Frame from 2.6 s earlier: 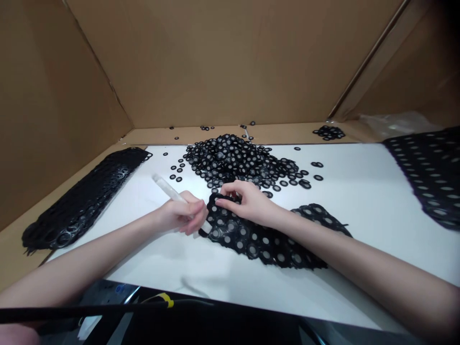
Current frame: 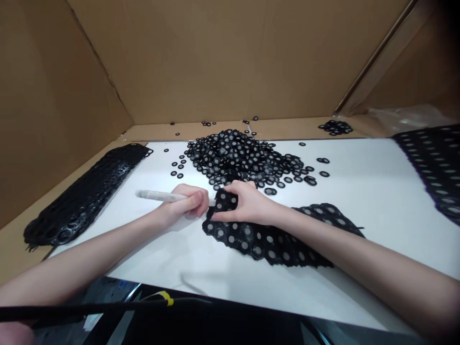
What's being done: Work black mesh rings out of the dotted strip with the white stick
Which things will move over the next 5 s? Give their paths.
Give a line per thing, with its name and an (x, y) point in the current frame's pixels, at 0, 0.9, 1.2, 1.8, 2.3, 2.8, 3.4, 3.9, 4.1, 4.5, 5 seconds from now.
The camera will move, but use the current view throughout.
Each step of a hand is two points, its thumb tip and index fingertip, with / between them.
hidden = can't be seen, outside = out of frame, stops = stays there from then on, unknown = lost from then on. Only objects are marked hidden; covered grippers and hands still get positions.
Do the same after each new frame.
white stick tool: (175, 198) (177, 197) (179, 197) (176, 200) (179, 198) (176, 202) (181, 206) (178, 204) (177, 200) (175, 203) (174, 204)
left hand: (206, 193)/(195, 217) (208, 195)/(191, 221) (211, 200)/(187, 222) (207, 196)/(191, 223) (205, 199)/(186, 224) (213, 209)/(185, 230) (226, 220)/(188, 230) (219, 215)/(185, 229) (213, 206)/(183, 228) (214, 209)/(186, 232) (214, 211)/(186, 232)
right hand: (212, 219)/(231, 207) (217, 218)/(221, 211) (216, 219)/(216, 212) (209, 227)/(219, 214) (214, 229)/(219, 219) (213, 235)/(215, 223) (214, 234)/(218, 225) (213, 235)/(217, 223) (212, 236)/(224, 223) stops

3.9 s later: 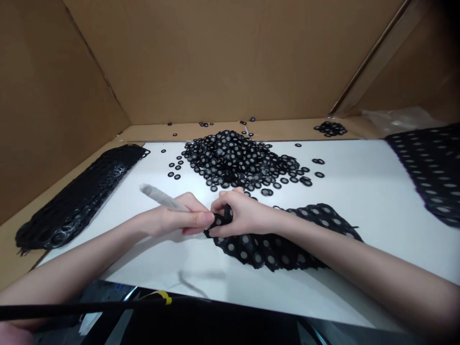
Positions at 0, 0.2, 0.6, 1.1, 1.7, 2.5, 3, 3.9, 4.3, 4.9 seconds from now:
white stick tool: (175, 206) (173, 202) (171, 205) (170, 206) (178, 200) (155, 176) (150, 183) stops
black dotted mesh strip: (277, 241) (279, 241) (279, 241) (279, 241) (281, 242) (286, 238) (290, 237) (249, 227) (229, 226) (237, 206)
left hand: (215, 217)/(182, 231) (210, 208)/(180, 230) (210, 211)/(183, 234) (211, 212)/(183, 234) (210, 207)/(180, 228) (150, 173)/(164, 171) (190, 198)/(210, 181) (213, 279)/(210, 217) (188, 220)/(191, 249) (245, 163)/(244, 168)
right hand: (210, 236)/(214, 224) (209, 237)/(221, 223) (209, 237)/(222, 223) (208, 237)/(223, 224) (209, 236)/(212, 224) (215, 202)/(210, 203) (219, 188)/(216, 190) (292, 154)/(279, 163) (246, 162)/(243, 170) (270, 150)/(251, 162)

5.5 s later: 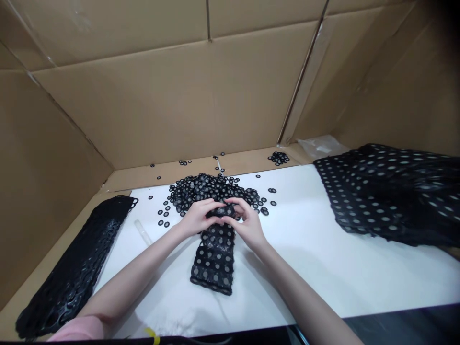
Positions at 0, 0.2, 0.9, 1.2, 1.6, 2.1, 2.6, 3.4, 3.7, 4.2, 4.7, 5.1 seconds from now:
left hand: (225, 219)/(226, 207) (223, 218)/(222, 213) (223, 218)/(221, 220) (225, 218)/(221, 222) (225, 218)/(226, 208) (224, 214)/(227, 213) (224, 212)/(224, 217) (221, 207)/(223, 211) (221, 211)/(226, 214) (221, 214)/(222, 219) stops
right hand: (222, 216)/(225, 205) (225, 217)/(225, 210) (234, 218)/(228, 217) (236, 222)/(229, 219) (228, 217)/(227, 216) (226, 216)/(227, 219) (228, 216)/(228, 221) (222, 215)/(226, 222) (222, 216)/(226, 222) (220, 218)/(224, 222) (221, 218)/(223, 227) (222, 218)/(225, 228)

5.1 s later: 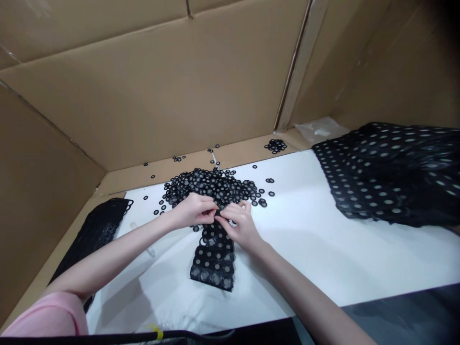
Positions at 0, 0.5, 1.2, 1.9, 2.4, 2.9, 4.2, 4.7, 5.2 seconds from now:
black dotted mesh strip: (214, 248) (215, 247) (215, 249) (217, 247) (218, 244) stops
left hand: (213, 212)/(216, 215) (207, 199)/(213, 200) (219, 220)/(219, 222) (228, 216)/(227, 218) (214, 187)/(220, 194) (224, 213)/(229, 198) (229, 204)/(229, 208) (227, 212)/(226, 214) (229, 214)/(223, 215)
right hand: (218, 215)/(222, 225) (218, 215)/(223, 223) (270, 196)/(259, 177) (277, 204)/(261, 184) (227, 209)/(226, 194) (226, 205)/(229, 193) (235, 206)/(232, 209) (233, 207)/(231, 211) (236, 205)/(235, 212)

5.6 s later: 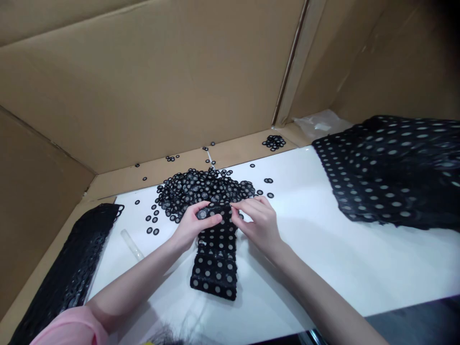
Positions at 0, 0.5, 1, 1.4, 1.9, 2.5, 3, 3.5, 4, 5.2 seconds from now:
left hand: (223, 215)/(219, 210) (224, 235)/(215, 231) (223, 227)/(216, 225) (222, 227)/(215, 227) (222, 229)/(221, 224) (215, 225)/(207, 227) (210, 217)/(207, 200) (215, 214)/(216, 207) (219, 218)/(214, 208) (217, 217)/(213, 214)
right hand: (236, 207)/(232, 211) (243, 200)/(240, 205) (219, 220)/(220, 214) (221, 218)/(221, 220) (234, 205)/(227, 210) (236, 201)/(234, 206) (226, 193)/(220, 186) (213, 216)/(215, 216) (217, 215)/(216, 206) (219, 216)/(217, 216)

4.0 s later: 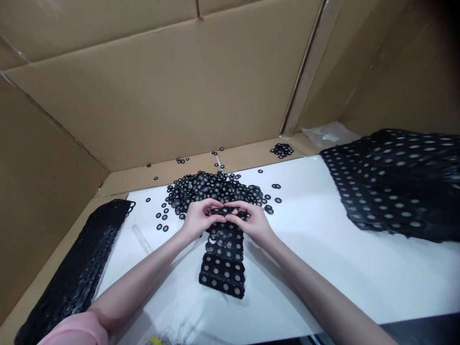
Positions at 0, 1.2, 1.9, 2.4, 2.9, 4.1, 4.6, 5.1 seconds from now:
black dotted mesh strip: (224, 251) (224, 252) (224, 251) (224, 273) stops
left hand: (228, 218)/(223, 209) (226, 217)/(223, 214) (225, 211)/(224, 205) (221, 205)/(227, 203) (217, 200)/(222, 207) (221, 208)/(228, 208) (217, 206)/(226, 209) (205, 185)/(211, 189)
right hand: (226, 215)/(225, 207) (228, 216)/(226, 216) (225, 212)/(227, 216) (224, 214)/(222, 218) (224, 216)/(219, 220) (218, 220)/(224, 222) stops

